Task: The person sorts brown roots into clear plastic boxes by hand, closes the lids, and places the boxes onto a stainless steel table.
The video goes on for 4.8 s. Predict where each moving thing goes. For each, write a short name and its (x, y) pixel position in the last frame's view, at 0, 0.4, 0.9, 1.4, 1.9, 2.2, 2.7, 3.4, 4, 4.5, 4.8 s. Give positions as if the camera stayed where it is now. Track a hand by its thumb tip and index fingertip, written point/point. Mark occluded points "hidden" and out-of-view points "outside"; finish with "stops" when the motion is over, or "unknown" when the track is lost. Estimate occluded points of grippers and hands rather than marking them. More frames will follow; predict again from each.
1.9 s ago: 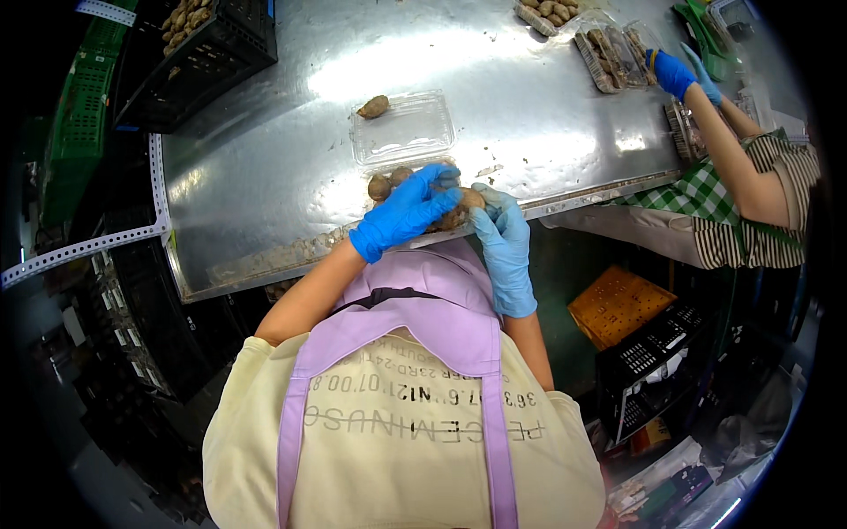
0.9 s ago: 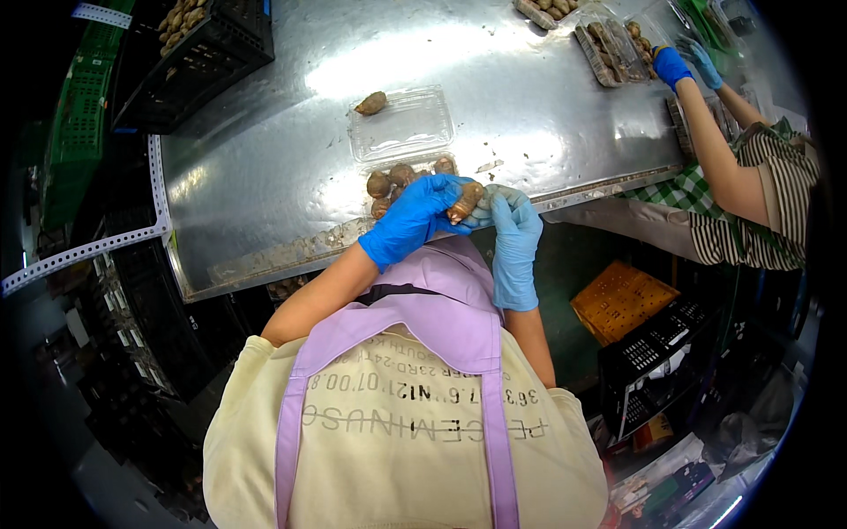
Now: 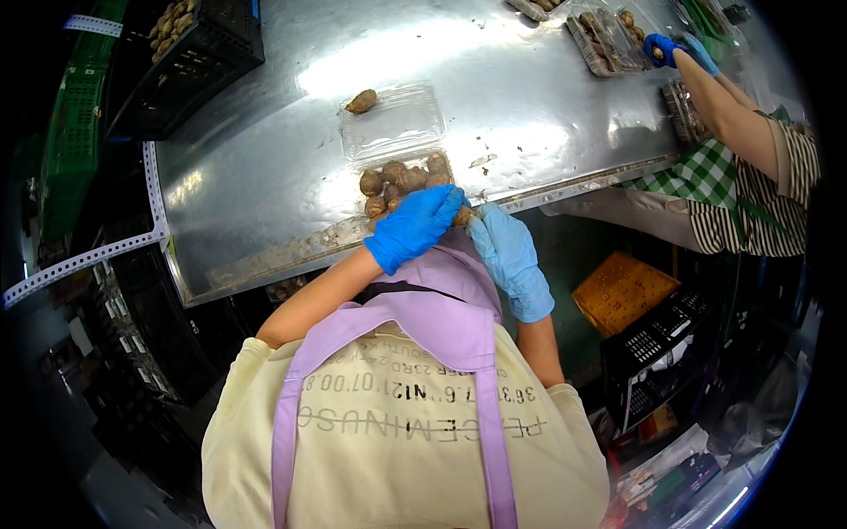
tapered brown taro root: (462, 214) (467, 220) (465, 223) (458, 212) (379, 123) (377, 112) stops
round brown taro root: (413, 179) (413, 179) (413, 179) (413, 179) (413, 179) (413, 179) (416, 174) (471, 217) (471, 206) (404, 122) (418, 91)
left hand: (457, 201)/(458, 202) (462, 211)/(457, 208) (461, 212)/(452, 211) (461, 192)/(469, 203) (381, 122)/(381, 112) (389, 142)/(378, 115) (417, 192)/(423, 166) (472, 233)/(483, 203) (468, 215)/(477, 190) (410, 132)/(401, 109) (448, 190)/(439, 164)
right hand: (471, 221)/(482, 223) (473, 227)/(480, 226) (470, 232)/(476, 229) (496, 223)/(493, 238) (526, 262)/(532, 243) (509, 267)/(513, 253) (512, 244)/(509, 244) (483, 228)/(490, 227) (524, 242)/(525, 243) (506, 269)/(511, 256) (503, 269)/(508, 258)

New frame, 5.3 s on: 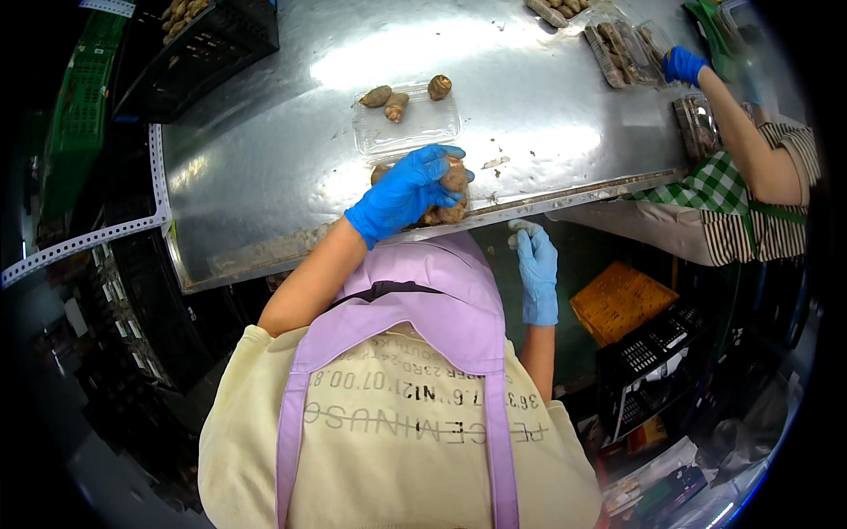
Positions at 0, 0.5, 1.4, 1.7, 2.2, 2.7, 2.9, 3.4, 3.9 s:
small brown taro root with pale tip: (454, 177) (473, 196) (449, 168) (380, 116) stops
plump brown taro root: (451, 212) (451, 212) (451, 212) (451, 212) (451, 212) (448, 190) (475, 209) (506, 235) (513, 235)
left hand: (439, 161)/(460, 155) (474, 194)/(481, 183) (434, 154)/(449, 151) (386, 120)/(380, 112) (424, 162)/(422, 138) (458, 202)/(458, 179) (484, 225)/(482, 190) (507, 248)/(518, 217) (509, 245)/(522, 217)
right hand: (521, 232)/(514, 227) (483, 210)/(489, 212) (545, 235)/(556, 218) (524, 185)/(534, 172) (520, 184)/(517, 176) (515, 179)/(509, 177) (518, 193)/(508, 199) (514, 232)/(518, 231) (522, 233)/(520, 229)

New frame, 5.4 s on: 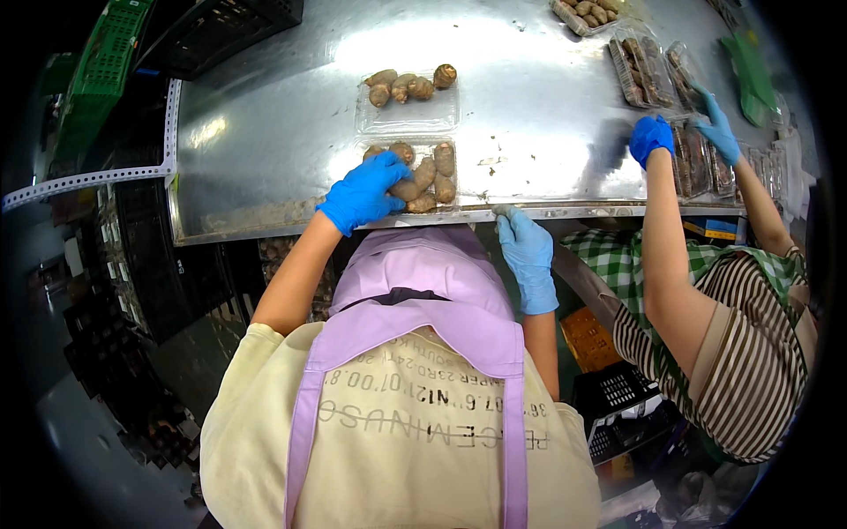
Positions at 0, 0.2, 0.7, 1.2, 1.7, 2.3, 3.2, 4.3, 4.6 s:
oval brown taro root: hidden (418, 183) (496, 237) (506, 251) (504, 251) (490, 248) (489, 243) outside hidden
left hand: (402, 200)/(409, 174) (423, 205)/(425, 169) (495, 252)/(495, 216) (497, 264)/(505, 231) (493, 263)/(509, 231) (484, 249)/(497, 216) (482, 249)/(489, 212) outside (367, 73)/(371, 62)
right hand: (503, 219)/(501, 209) (499, 222)/(499, 211) (498, 247)/(508, 225) (513, 252)/(517, 240) (514, 245)/(517, 236) (519, 247)/(525, 233) (504, 251)/(507, 239) (531, 256)/(543, 236) (514, 262)/(522, 245)

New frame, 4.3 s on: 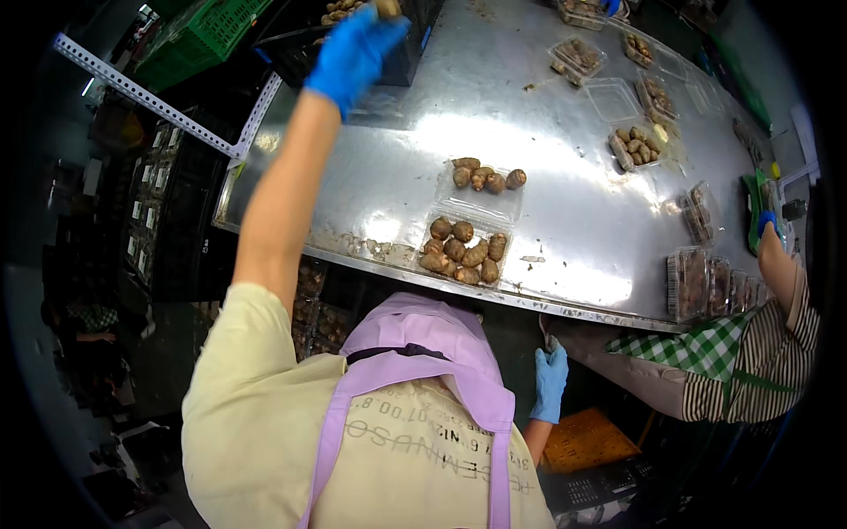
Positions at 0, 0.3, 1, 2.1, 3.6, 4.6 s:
round brown taro root: (454, 249) (454, 249) (476, 239) (508, 287) (470, 189) (470, 189)
long curved brown taro root: (475, 254) (475, 254) (475, 254) (475, 254) (477, 249) (514, 317)
left hand: (370, 17)/(390, 11) (467, 154)/(469, 146) (474, 255)/(486, 230) (502, 271)/(517, 282) (479, 260)/(478, 240) (508, 318)/(528, 307)
right hand: (539, 352)/(554, 338) (524, 354)/(533, 342) (523, 326)/(521, 323) (530, 337)/(530, 332) (523, 280)/(517, 286) (532, 325)/(519, 334)

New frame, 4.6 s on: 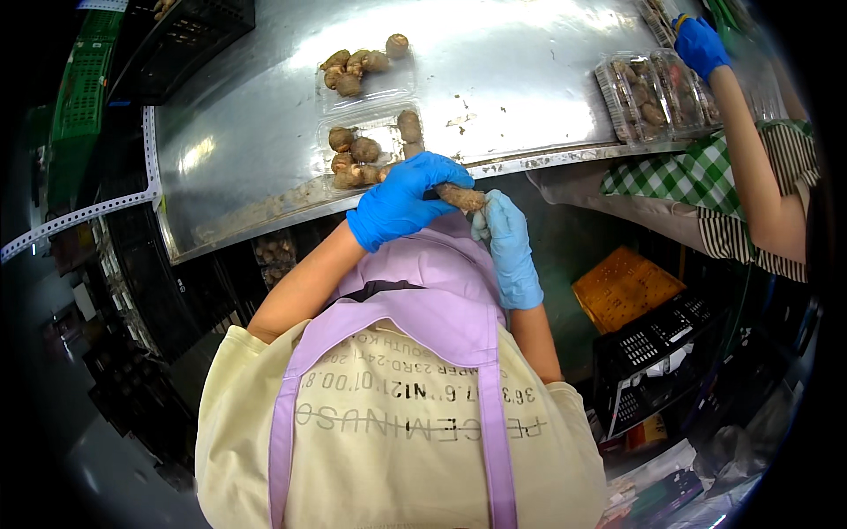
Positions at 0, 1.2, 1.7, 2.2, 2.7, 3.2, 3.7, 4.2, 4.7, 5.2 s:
long curved brown taro root: (462, 198) (477, 211) (479, 212) (451, 196) hidden hidden hidden hidden hidden hidden
oblong brown taro root: (409, 127) (409, 127) (409, 127) (409, 127) (409, 127) (413, 123) (411, 136) (471, 195) (483, 201) (482, 214)
left hand: (453, 203)/(468, 183) (469, 222)/(486, 194) (470, 223)/(484, 200) (448, 208)/(453, 178) (156, 5)/outside (402, 139)/(422, 124) (416, 152)/(413, 130) (466, 214)/(477, 179) (479, 210)/(487, 183) (480, 214)/(490, 201)
right hand: (486, 199)/(479, 214) (494, 214)/(480, 222) (491, 210)/(475, 215) (482, 194)/(467, 213) (524, 216)/(523, 212) (521, 253)/(518, 256) (505, 211)/(502, 209) (475, 203)/(478, 179) (511, 214)/(505, 190) (500, 220)/(499, 210)

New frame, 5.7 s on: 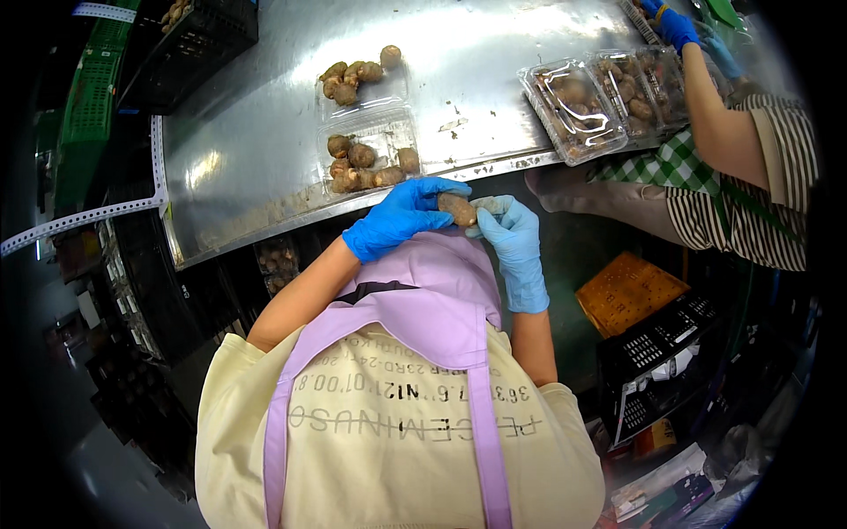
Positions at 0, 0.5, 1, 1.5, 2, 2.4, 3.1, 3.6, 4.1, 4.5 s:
oblong brown taro root: (457, 209) (418, 190) (378, 156) hidden hidden hidden hidden hidden hidden hidden
round dark brown taro root: (361, 155) (361, 155) (361, 155) (361, 155) (377, 162) (411, 181) (432, 191) (436, 174) (412, 152) (349, 108)
left hand: (452, 222)/(467, 191) (412, 207)/(426, 174) (380, 169)/(384, 142) (175, 19)/(182, 7) (369, 170)/(383, 154) (407, 201)/(427, 165) (429, 208)/(446, 173) (432, 183)/(448, 161) (392, 139)/(422, 147) (346, 109)/(354, 93)
right hand: (479, 212)/(476, 205) (481, 208)/(489, 184) (432, 193)/(434, 184) (485, 213)/(486, 206) (483, 221)/(485, 216) (456, 198)/(452, 198) (446, 190)/(449, 194) (476, 210)/(467, 216) (490, 240)/(502, 229) (481, 250)/(491, 241)

